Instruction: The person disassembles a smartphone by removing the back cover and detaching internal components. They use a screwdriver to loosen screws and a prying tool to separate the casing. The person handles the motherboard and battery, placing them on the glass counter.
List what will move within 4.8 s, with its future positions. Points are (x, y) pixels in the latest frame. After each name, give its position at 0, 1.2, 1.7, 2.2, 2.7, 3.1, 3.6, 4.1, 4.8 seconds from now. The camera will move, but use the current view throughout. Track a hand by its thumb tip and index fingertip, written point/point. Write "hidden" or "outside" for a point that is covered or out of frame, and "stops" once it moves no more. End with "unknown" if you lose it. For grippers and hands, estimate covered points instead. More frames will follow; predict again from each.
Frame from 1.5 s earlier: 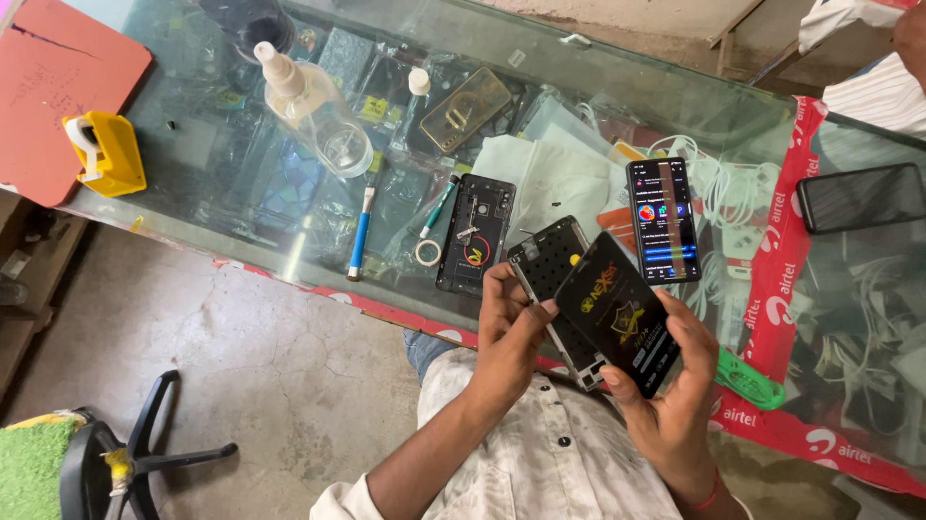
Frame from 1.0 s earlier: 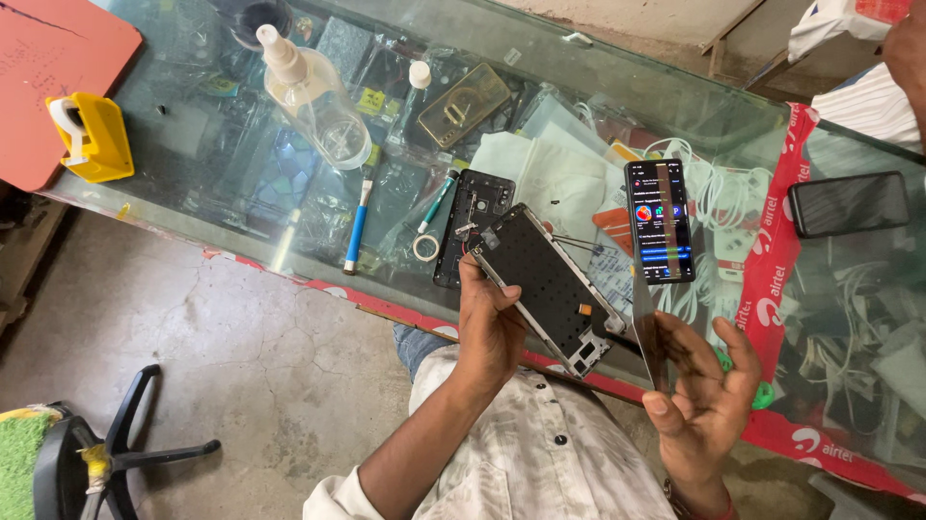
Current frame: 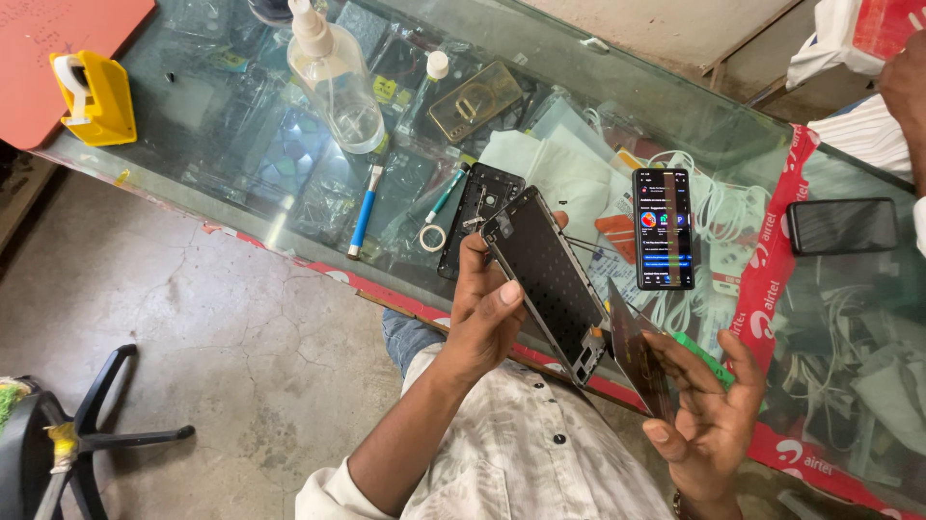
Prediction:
phone chassis with perforated black plate: (547, 285) (567, 290) (579, 285) (583, 294) (589, 295) (607, 302) (608, 298) (619, 292) (605, 296)
replacement screen with printed black film: (639, 355) (637, 353) (643, 327) (657, 349) (632, 347) (641, 315) (627, 320) (661, 311) (647, 321)
left hand: (515, 286)/(511, 232) (544, 285)/(533, 233) (571, 303)/(534, 243) (575, 307)/(541, 247) (579, 304)/(554, 247) (607, 325)/(574, 258) (611, 323)/(575, 257) (631, 321)/(587, 250) (614, 314)/(575, 251)
right hand: (649, 424)/(726, 335) (668, 420)/(729, 317) (659, 395)/(717, 309) (635, 414)/(748, 307) (626, 412)/(732, 304) (635, 394)/(708, 291) (625, 394)/(704, 295) (661, 364)/(685, 284) (639, 379)/(699, 286)

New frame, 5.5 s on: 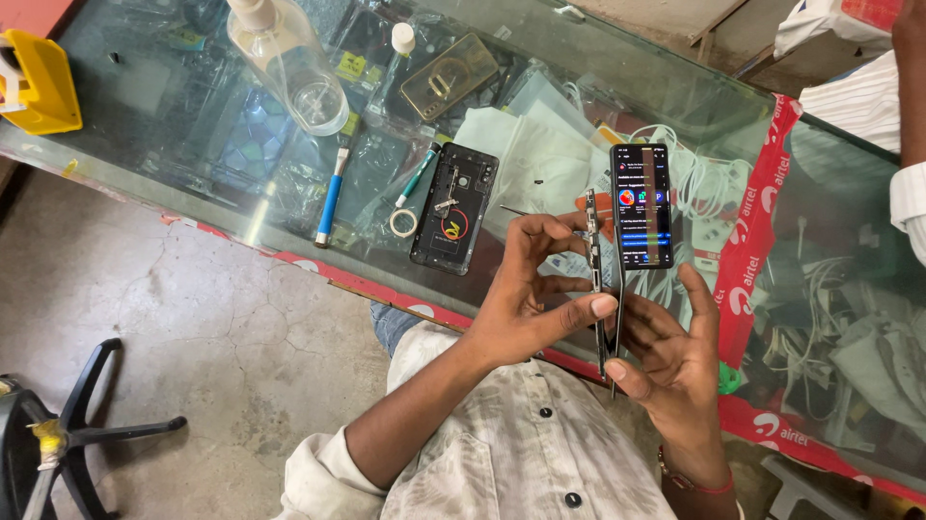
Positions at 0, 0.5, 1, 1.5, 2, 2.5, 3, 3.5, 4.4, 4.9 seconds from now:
phone chassis with perforated black plate: (596, 282) (605, 291) (605, 295) hidden hidden hidden (618, 319) (612, 319) (618, 322) hidden
replacement screen with printed black film: (618, 296) (617, 295) (613, 298) (623, 293) (565, 281) (562, 308) (622, 327) (599, 348) (604, 353) (532, 315)
left hand: (604, 307)/(564, 237) (611, 324)/(578, 247) (613, 327)/(588, 257) (604, 317)/(582, 260) (488, 277)/(479, 227) (483, 297)/(472, 246) (567, 332)/(529, 252) (569, 347)/(557, 295) (571, 355)/(558, 299) (485, 292)/(464, 241)
right hand: (614, 362)/(687, 265) (616, 355)/(690, 260) (613, 359)/(688, 264) (602, 347)/(736, 295) (685, 344)/(723, 280) (685, 357)/(704, 331) (681, 346)/(702, 315) (648, 376)/(700, 288) (689, 366)/(712, 332) (604, 390)/(665, 283)

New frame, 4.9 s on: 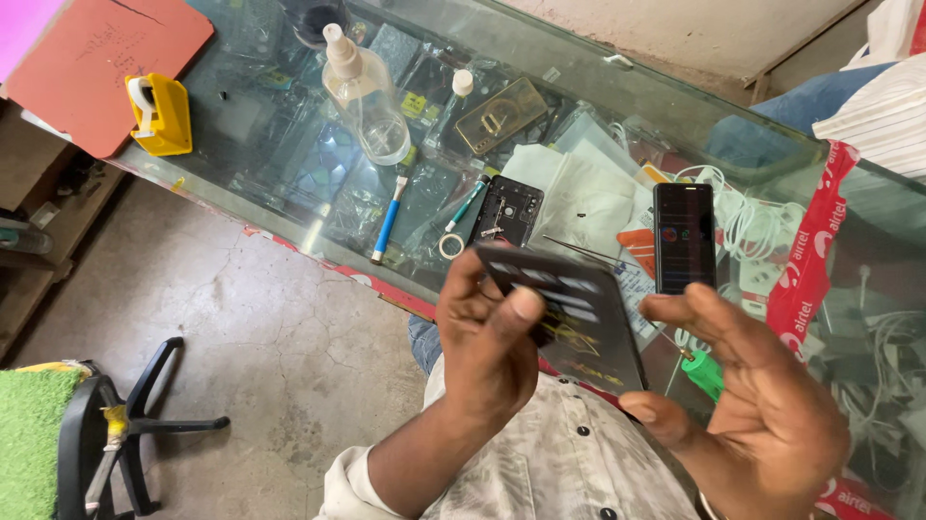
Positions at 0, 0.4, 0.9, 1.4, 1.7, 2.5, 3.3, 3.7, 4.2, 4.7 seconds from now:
phone chassis with perforated black plate: hidden hidden hidden (622, 335) (633, 343) (647, 386) (663, 375) (673, 383) (665, 385) (660, 378)
replacement screen with printed black film: (570, 321) (530, 277) (578, 314) (620, 356) (631, 363) (643, 399) (655, 390) (672, 395) (664, 395) (659, 386)
left hand: (527, 296)/(512, 250) (461, 236)/(457, 200) (502, 303)/(476, 250) (539, 348)/(522, 311) (544, 352)/(529, 314) (616, 401)/(631, 356) (636, 417)/(628, 354) (638, 409)/(630, 358) (636, 408)/(630, 359) (628, 399)/(616, 353)
right hand: (636, 398)/(700, 299) (609, 379)/(640, 338) (682, 353)/(722, 313) (705, 378)/(719, 335) (715, 384)/(734, 346) (688, 434)/(732, 406) (675, 411)/(724, 425) (663, 416)/(713, 345) (669, 418)/(708, 352) (675, 403)/(710, 345)

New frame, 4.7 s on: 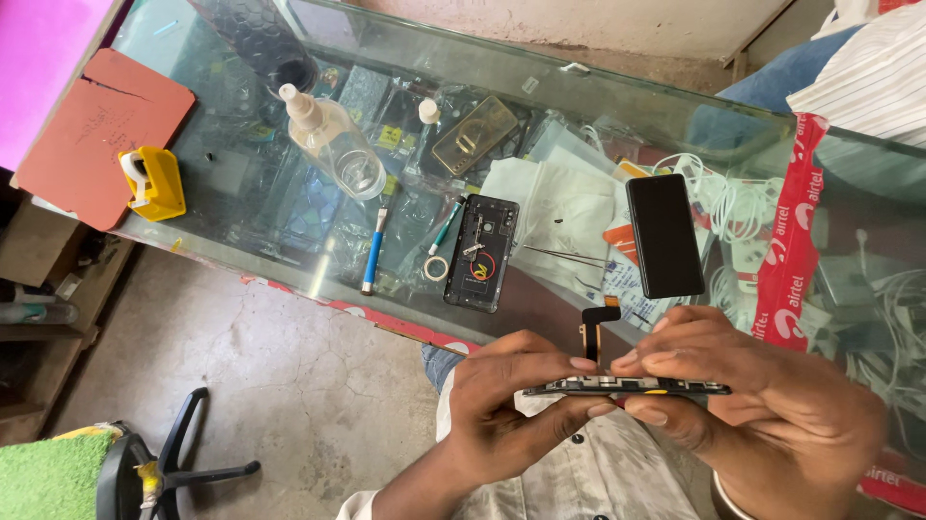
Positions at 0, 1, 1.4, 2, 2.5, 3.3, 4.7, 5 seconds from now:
phone chassis with perforated black plate: (625, 384) (629, 363) (612, 395) (619, 410) (615, 408) (641, 390) hidden hidden
replacement screen with printed black film: (625, 393) (620, 389) (607, 407) (619, 423) (615, 419) (643, 403) (480, 314) (486, 309)
left hand: (603, 408)/(582, 364) (607, 415)/(587, 341) (607, 428)/(598, 371) (596, 441)/(578, 386) (596, 436)/(577, 380) (598, 427)/(597, 385) (380, 282)/(381, 244) (389, 274)/(391, 236)
right hand: (640, 408)/(663, 348) (681, 374)/(687, 333) (635, 421)/(656, 404) (615, 453)/(620, 468) (611, 445)/(615, 462) (644, 409)/(654, 437) (613, 444)/(627, 365) (597, 418)/(620, 360)

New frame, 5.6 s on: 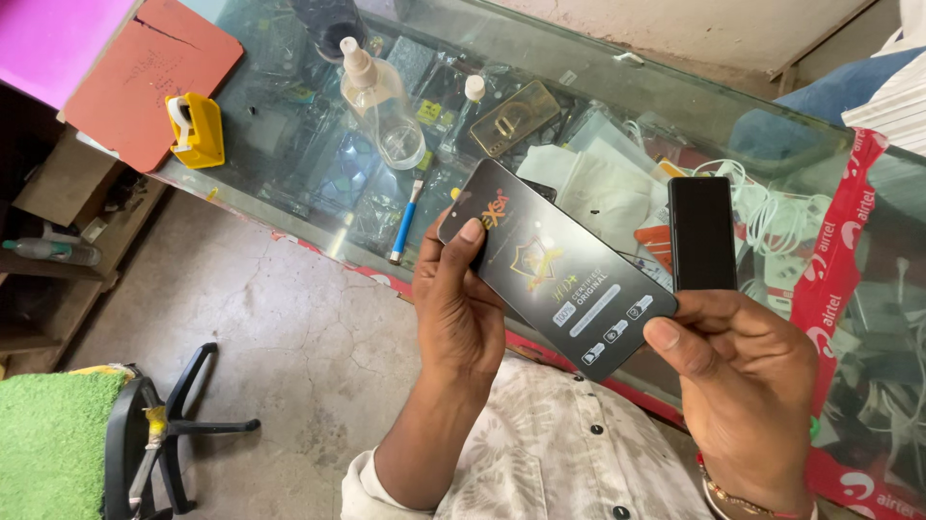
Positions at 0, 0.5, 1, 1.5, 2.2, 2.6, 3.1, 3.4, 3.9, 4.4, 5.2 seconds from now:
phone chassis with perforated black plate: hidden (584, 291) (605, 333) (617, 331) hidden hidden hidden hidden (558, 355) (587, 278) (595, 272)
replacement screen with printed black film: (557, 269) (587, 342) (599, 399) (609, 399) (587, 393) (580, 384) (577, 379) (581, 363) (563, 380) (557, 340) (547, 278)
left hand: (468, 228)/(463, 204) (562, 332)/(542, 280) (596, 386)/(582, 325) (604, 384)/(590, 320) (561, 353)/(559, 295) (554, 338)/(554, 285) (552, 339)/(552, 285) (549, 329)/(546, 280) (522, 338)/(523, 295) (566, 271)/(594, 244) (518, 294)/(553, 239)
right hand: (666, 336)/(667, 305) (661, 337)/(713, 272) (643, 375)/(637, 363) (651, 381)/(639, 349) (613, 381)/(598, 349) (601, 366)/(585, 331) (597, 357)/(587, 326) (676, 377)/(683, 292) (615, 465)/(578, 370) (582, 354)/(600, 289) (574, 353)/(611, 269)

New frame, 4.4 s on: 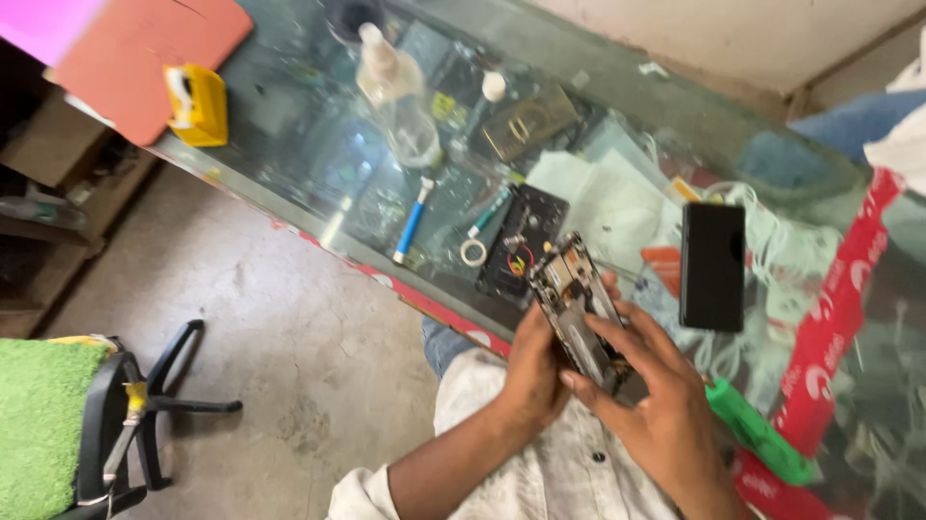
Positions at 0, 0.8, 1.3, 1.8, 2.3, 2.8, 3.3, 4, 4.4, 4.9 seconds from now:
phone chassis with perforated black plate: (582, 312) (591, 308) (608, 324) (742, 384) (752, 394) (752, 389) (737, 386) (691, 369) (711, 371) (720, 365)
replacement screen with printed black film: (550, 374) (545, 311) (552, 323) (631, 398) (647, 401) (649, 394) (635, 387) (546, 321) (513, 309) (500, 311)
left hand: (562, 303)/(590, 278) (515, 326)/(552, 272) (537, 352)/(553, 275) (671, 488)/(605, 350) (681, 490)/(614, 354) (683, 490)/(622, 348) (681, 482)/(621, 345) (575, 370)/(526, 275) (514, 329)/(488, 250) (528, 390)/(479, 282)
right hand: (572, 389)/(595, 325) (565, 387)/(607, 307) (573, 405)/(623, 315) (607, 434)/(662, 345) (606, 443)/(661, 361) (604, 447)/(653, 365) (605, 446)/(652, 370) (628, 451)/(664, 339) (637, 451)/(682, 333) (627, 418)/(722, 331)

